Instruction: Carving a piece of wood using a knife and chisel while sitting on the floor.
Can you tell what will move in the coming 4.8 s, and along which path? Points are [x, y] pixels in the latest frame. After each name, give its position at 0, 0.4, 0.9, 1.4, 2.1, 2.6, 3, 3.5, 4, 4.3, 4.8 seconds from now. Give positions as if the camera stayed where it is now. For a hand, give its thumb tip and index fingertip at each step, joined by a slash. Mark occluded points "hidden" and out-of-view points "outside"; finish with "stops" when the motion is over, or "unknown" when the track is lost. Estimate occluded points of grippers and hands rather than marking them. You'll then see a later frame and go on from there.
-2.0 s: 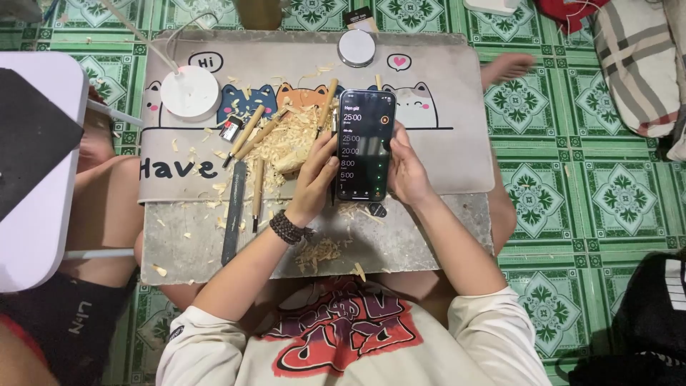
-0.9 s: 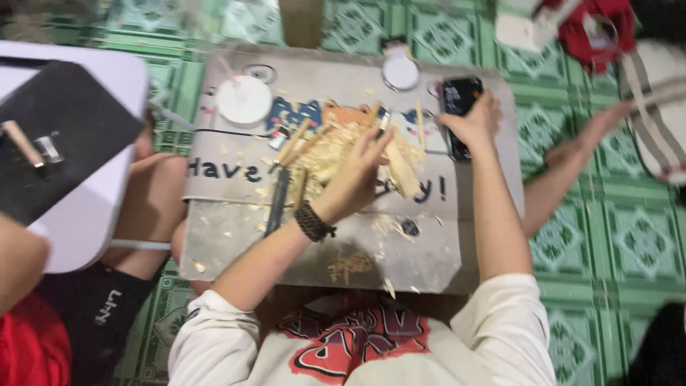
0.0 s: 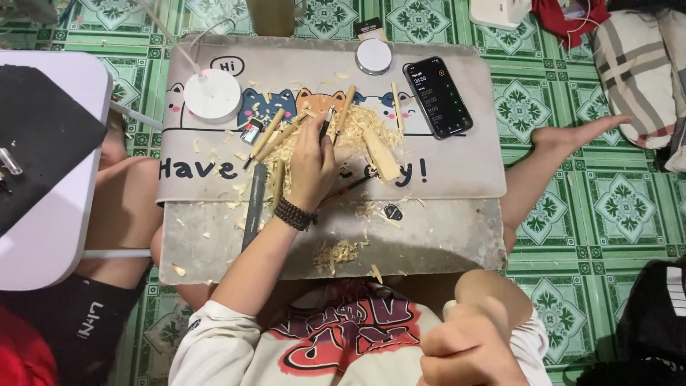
black-handled carving knife: [325, 125] [327, 124] [328, 122] [329, 125] [342, 135] [348, 148] [351, 153] stops
left hand: [327, 137]/[328, 115] [330, 137]/[333, 118] [328, 135]/[332, 116] [329, 137]/[330, 118] [340, 150]/[345, 127] [351, 155]/[354, 141] [357, 158]/[356, 148] [357, 162]/[359, 152] [354, 162]/[355, 160] stops

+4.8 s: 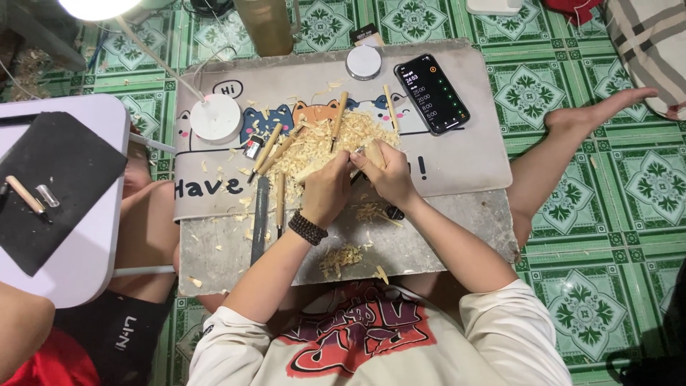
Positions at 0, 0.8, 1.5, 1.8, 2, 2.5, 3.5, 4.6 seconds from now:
right hand: [354, 151]/[371, 167] [350, 154]/[363, 151] [356, 149]/[359, 147] [353, 153]/[360, 153] [350, 161]/[360, 155] [354, 155]/[365, 163] [355, 153]/[370, 160] [361, 148]/[363, 135]

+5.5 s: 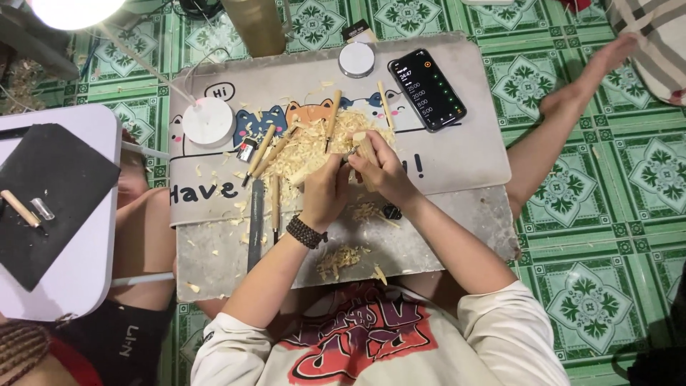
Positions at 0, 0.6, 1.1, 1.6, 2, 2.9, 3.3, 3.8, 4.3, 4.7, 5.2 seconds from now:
right hand: [352, 157]/[351, 138] [351, 156]/[356, 151] [349, 152]/[360, 164] [347, 156]/[370, 168] [352, 150]/[368, 165] [354, 151]/[360, 156] [357, 155]/[359, 155] [349, 161]/[362, 156] [349, 156]/[360, 152] [353, 156]/[359, 140] [352, 153]/[359, 149]

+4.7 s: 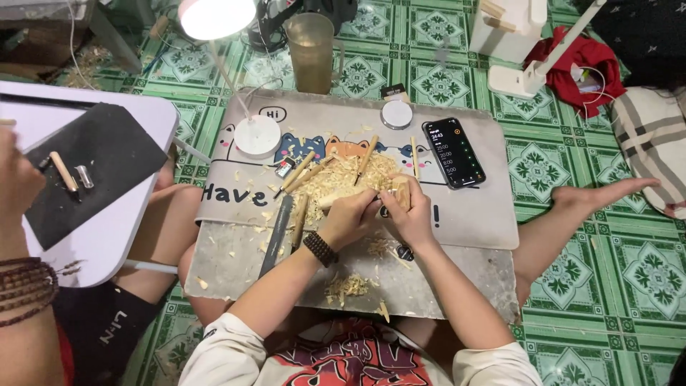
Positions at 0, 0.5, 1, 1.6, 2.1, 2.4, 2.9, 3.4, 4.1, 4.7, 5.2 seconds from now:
small wooden block: [401, 195] [398, 195] [401, 204] [398, 205] [400, 210] [398, 208] [397, 198] [397, 196] [399, 200] [393, 200] [397, 196]
left hand: [381, 204]/[373, 205] [377, 202]/[373, 199] [380, 204]/[376, 180] [379, 204]/[384, 178] [378, 207]/[378, 172] [373, 203]/[376, 172] [376, 204]/[379, 198] [376, 204]/[382, 199] [371, 204]/[378, 194] [370, 201]/[377, 191] [377, 202]/[377, 206]
right hand: [383, 192]/[390, 179] [382, 189]/[388, 187] [377, 192]/[380, 185] [377, 195]/[383, 195] [377, 193]/[381, 191] [378, 192]/[386, 202] [377, 192]/[390, 205] [377, 197]/[388, 197] [380, 190]/[394, 207] [376, 191]/[389, 211] [379, 191]/[389, 189]

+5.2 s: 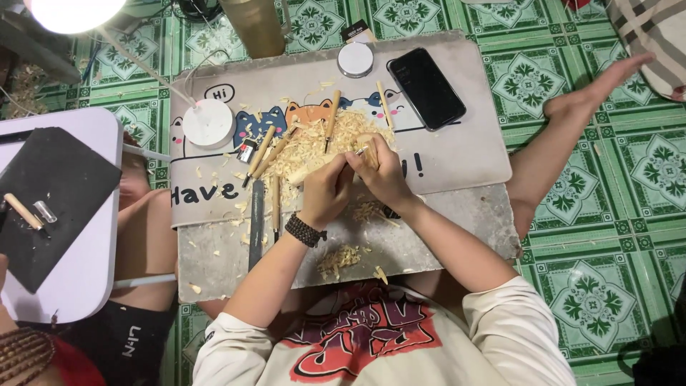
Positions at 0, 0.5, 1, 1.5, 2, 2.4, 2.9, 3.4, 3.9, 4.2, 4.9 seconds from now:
black-handled carving knife: [352, 158] [347, 158] [339, 164] [338, 163] [341, 163] [338, 157] [338, 158] [348, 157] stops
left hand: [350, 167]/[351, 171] [346, 165]/[351, 161] [351, 166]/[348, 150] [346, 163]/[348, 157] [346, 164]/[345, 157] [341, 159]/[339, 159] [348, 163]/[345, 157] [349, 165]/[351, 156] [350, 167]/[350, 167] [347, 168]/[348, 166] [349, 169]/[348, 161]
right hand: [348, 155]/[359, 151] [350, 155]/[362, 159] [351, 154]/[356, 150] [358, 155]/[347, 156] [374, 139]/[368, 135] [382, 134]/[377, 124] [365, 148]/[362, 133] [363, 154]/[360, 143] [350, 156]/[359, 141] [353, 155]/[363, 151] [354, 152]/[363, 149]

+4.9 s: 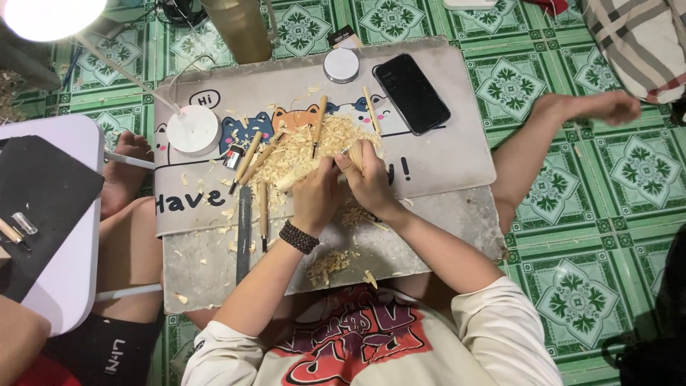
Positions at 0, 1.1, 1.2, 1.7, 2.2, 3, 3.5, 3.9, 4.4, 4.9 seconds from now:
left hand: [337, 172]/[336, 164] [340, 163]/[337, 182] [340, 164]/[337, 181] [339, 166]/[340, 182] [343, 169]/[340, 184] [338, 169]/[334, 183] stops
right hand: [342, 155]/[351, 152] [339, 151]/[351, 165] [338, 149]/[350, 164] [337, 155]/[348, 162] [340, 157]/[349, 160] [337, 159]/[351, 169] [335, 159]/[365, 176] stops

